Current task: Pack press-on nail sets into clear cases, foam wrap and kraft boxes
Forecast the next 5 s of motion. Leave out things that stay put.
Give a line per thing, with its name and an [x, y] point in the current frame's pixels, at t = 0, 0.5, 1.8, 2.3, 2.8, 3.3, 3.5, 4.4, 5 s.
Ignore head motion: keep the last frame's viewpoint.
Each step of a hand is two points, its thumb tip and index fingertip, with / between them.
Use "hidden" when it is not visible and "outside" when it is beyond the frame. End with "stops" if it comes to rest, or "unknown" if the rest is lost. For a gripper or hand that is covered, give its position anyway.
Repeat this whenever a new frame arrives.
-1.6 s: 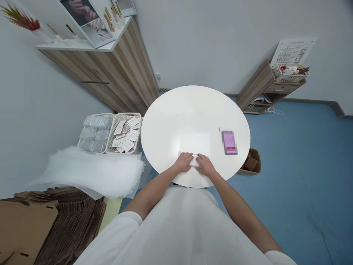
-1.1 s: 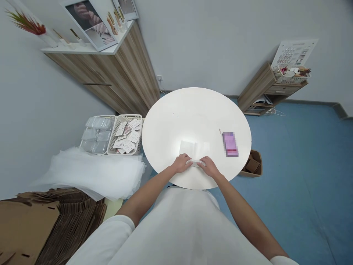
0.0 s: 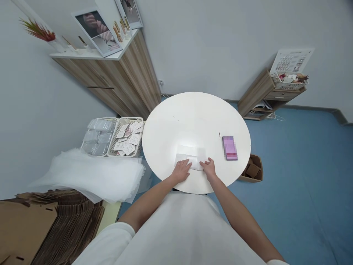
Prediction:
left hand: [189, 174]/[192, 164] [195, 178]/[199, 167] [183, 165]/[181, 164] [191, 171]/[192, 167] [189, 170]/[192, 164] [191, 170]/[192, 162] [189, 175]/[192, 163] [187, 162]/[184, 157] [188, 162]/[185, 157]
right hand: [201, 163]/[206, 158] [202, 164]/[202, 163] [195, 171]/[193, 161] [195, 169]/[192, 161] [194, 163]/[194, 161] [193, 172]/[189, 165] [192, 176]/[189, 168] [194, 157]/[194, 155] [199, 165]/[198, 165]

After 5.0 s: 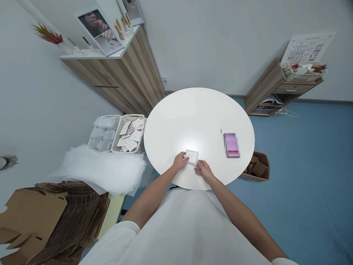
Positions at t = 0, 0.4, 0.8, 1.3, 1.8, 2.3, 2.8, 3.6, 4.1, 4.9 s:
white foam-wrapped nail case: [191, 158] [190, 157] [183, 156] [158, 140] [155, 136] stops
brown kraft mailer box: [32, 219] [32, 219] [32, 219] [32, 219] [32, 219] [32, 219] [32, 219] [32, 219] [39, 219] outside
left hand: [187, 158]/[185, 154] [186, 161]/[183, 156] [178, 161]/[177, 157] [155, 147]/[153, 143] [154, 146]/[151, 139] [153, 149]/[151, 142] [151, 173]/[152, 168] [46, 242]/[45, 234] [56, 235]/[59, 230] [25, 243]/[40, 235]
right hand: [199, 162]/[198, 162] [196, 162]/[196, 160] [189, 160]/[189, 157] [160, 147]/[163, 141] [156, 142]/[160, 136] [163, 149]/[168, 144] [161, 164]/[162, 163] [67, 202]/[62, 192] [64, 193]/[62, 190] [0, 231]/[14, 220]

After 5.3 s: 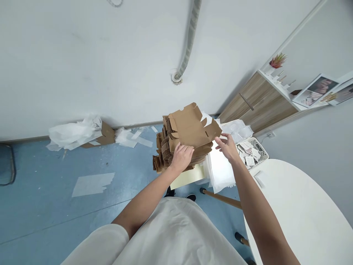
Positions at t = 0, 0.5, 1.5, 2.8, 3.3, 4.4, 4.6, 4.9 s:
brown kraft mailer box: [191, 128] [214, 133] [303, 241] [287, 237] [290, 240] [278, 229] [280, 230] [281, 232]
left hand: [193, 151]/[194, 151] [201, 155]/[193, 141] [279, 221]/[284, 213] [266, 232]/[271, 235] [271, 237]/[292, 235] [260, 217]/[260, 206] [263, 217]/[265, 215] [269, 226]/[270, 221]
right hand: [217, 139]/[220, 135] [243, 140]/[239, 139] unknown

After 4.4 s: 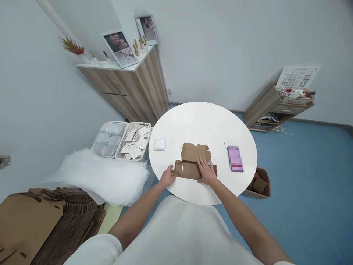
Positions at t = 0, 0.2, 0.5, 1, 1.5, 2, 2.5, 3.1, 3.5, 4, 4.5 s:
brown kraft mailer box: [194, 162] [194, 162] [195, 163] [193, 164] [192, 163] [192, 163] [196, 162] [195, 161] [198, 160] [199, 160] [203, 157]
left hand: [175, 175]/[173, 166] [175, 174]/[177, 169] [181, 175]/[181, 169] [182, 170]/[179, 167] [179, 171]/[179, 171] [186, 183]/[181, 163] [189, 181]/[185, 161] [192, 182]/[187, 160] [192, 179]/[186, 162] [188, 174]/[187, 170] [190, 170]/[189, 167]
right hand: [198, 181]/[197, 161] [198, 182]/[197, 161] [198, 182]/[196, 162] [195, 186]/[194, 163] [195, 186]/[195, 163] [195, 185]/[195, 162] [213, 174]/[221, 165] [206, 172]/[207, 167] [209, 173]/[211, 172] [210, 173]/[212, 171] [214, 172]/[213, 170]

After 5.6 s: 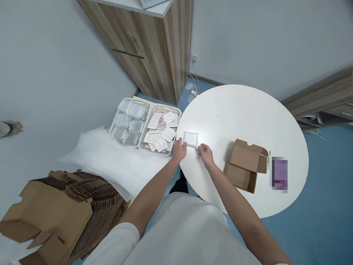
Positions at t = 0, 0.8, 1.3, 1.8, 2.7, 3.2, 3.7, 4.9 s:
white foam-wrapped nail case: [191, 139] [199, 149] [233, 175] [235, 173] [234, 173] [234, 173] [234, 173] hidden
brown kraft mailer box: [245, 166] [245, 166] [245, 166] [245, 166] [243, 165] [239, 164] [243, 163] [234, 173]
left hand: [186, 143]/[182, 138] [194, 151]/[191, 147] [230, 179]/[224, 171] [234, 180]/[234, 175] [228, 178]/[225, 169] [224, 171]/[221, 167] [230, 149]/[228, 150] [226, 177]/[221, 169]
right hand: [200, 146]/[201, 144] [206, 153]/[208, 151] [246, 185]/[246, 178] [248, 183]/[247, 181] [256, 188]/[254, 180] [255, 183]/[253, 176] [279, 162]/[260, 158] [251, 187]/[250, 182]

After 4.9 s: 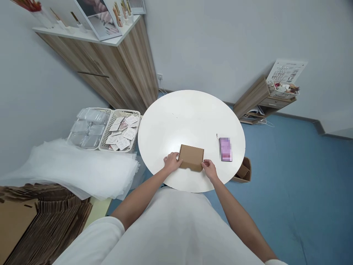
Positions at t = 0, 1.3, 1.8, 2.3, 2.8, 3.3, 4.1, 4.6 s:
brown kraft mailer box: [191, 158] [192, 158] [191, 157] [191, 157] [190, 158] [193, 156] [194, 165] [201, 171]
left hand: [181, 160]/[179, 155] [180, 157]/[180, 157] [181, 156]/[182, 151] [181, 158]/[181, 152] [180, 157]/[178, 151] [183, 163]/[182, 156] [187, 170]/[182, 163] [192, 172]/[191, 164]
right hand: [203, 164]/[204, 161] [207, 156]/[203, 160] [207, 155]/[203, 155] [206, 155]/[203, 154] [205, 161]/[203, 155] [205, 164]/[206, 158] [207, 172]/[208, 166] [213, 181]/[214, 177]

